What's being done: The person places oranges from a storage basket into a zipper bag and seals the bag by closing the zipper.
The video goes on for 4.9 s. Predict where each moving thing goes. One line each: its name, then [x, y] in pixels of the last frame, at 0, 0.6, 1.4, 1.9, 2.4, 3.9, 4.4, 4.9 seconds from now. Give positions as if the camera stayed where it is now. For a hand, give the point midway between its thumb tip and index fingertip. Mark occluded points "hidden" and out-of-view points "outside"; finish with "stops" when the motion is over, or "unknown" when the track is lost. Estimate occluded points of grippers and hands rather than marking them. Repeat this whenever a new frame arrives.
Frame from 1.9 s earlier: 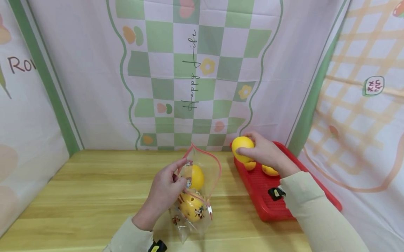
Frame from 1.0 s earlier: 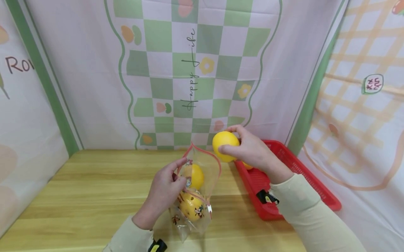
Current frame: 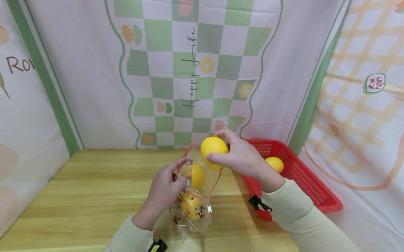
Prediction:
yellow orange: [214, 153] [205, 158] [201, 163] [198, 169] [198, 193] stops
right hand: [219, 147] [212, 154] [210, 161] [209, 163] [216, 161] [217, 154] [218, 154] [226, 147]

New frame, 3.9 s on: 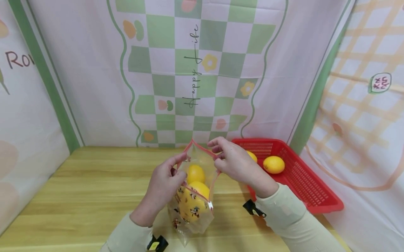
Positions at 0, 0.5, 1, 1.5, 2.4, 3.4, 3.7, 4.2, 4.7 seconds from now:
right hand: [220, 153] [220, 153] [228, 146] [246, 138] [270, 143] [276, 158] [276, 160] [275, 164] unknown

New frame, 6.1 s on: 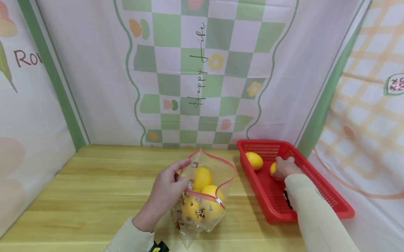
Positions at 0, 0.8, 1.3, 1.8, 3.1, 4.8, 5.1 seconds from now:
yellow orange: [278, 171] [280, 176] [280, 178] [280, 178] [274, 162] [241, 141] [234, 144]
right hand: [283, 164] [281, 171] [281, 173] [282, 174] [277, 157] [246, 137] [237, 141]

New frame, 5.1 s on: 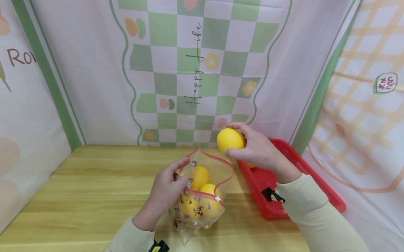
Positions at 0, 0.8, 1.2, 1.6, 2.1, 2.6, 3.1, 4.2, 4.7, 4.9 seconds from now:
clear zipper bag with red seal: [201, 193] [201, 193] [201, 194] [201, 195] [198, 196] [195, 200] [194, 199] [187, 191] [194, 185] [196, 185]
yellow orange: [210, 197] [210, 197] [210, 197] [210, 197] [210, 197] [195, 219] [193, 217] [191, 208] [204, 206] [206, 205]
yellow orange: [230, 142] [213, 155] [211, 160] [208, 162] [202, 165] [201, 191] [199, 189] [190, 177] [199, 176] [201, 175]
left hand: [196, 168] [197, 169] [197, 168] [197, 169] [195, 168] [196, 169] [195, 169] [186, 158] stops
right hand: [234, 140] [216, 154] [214, 158] [211, 163] [209, 165] [215, 164] [224, 162] [227, 168] [228, 155] [229, 155]

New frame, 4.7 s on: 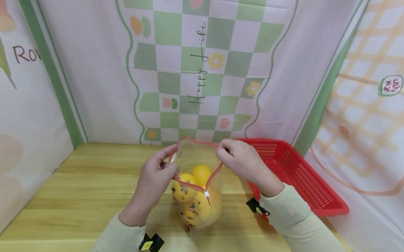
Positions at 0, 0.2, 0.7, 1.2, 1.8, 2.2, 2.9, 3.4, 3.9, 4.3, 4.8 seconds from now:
yellow orange: [207, 206] [209, 205] [213, 201] stops
right hand: [232, 155] [233, 155] [232, 155] [236, 150] [249, 138] [253, 138] [257, 144] [256, 152] [254, 154] [253, 157] [253, 162]

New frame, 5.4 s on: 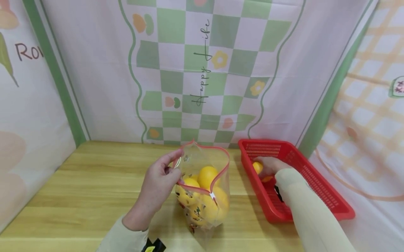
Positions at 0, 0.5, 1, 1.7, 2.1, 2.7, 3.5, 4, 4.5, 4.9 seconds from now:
yellow orange: [262, 172] [266, 173] [269, 173] [264, 158] [260, 150] [250, 142] [244, 138] [241, 135] [234, 136] [226, 142]
right hand: [263, 169] [266, 171] [271, 169] [267, 155] [264, 146] [254, 140] [248, 136] [243, 133] [236, 134] [228, 140]

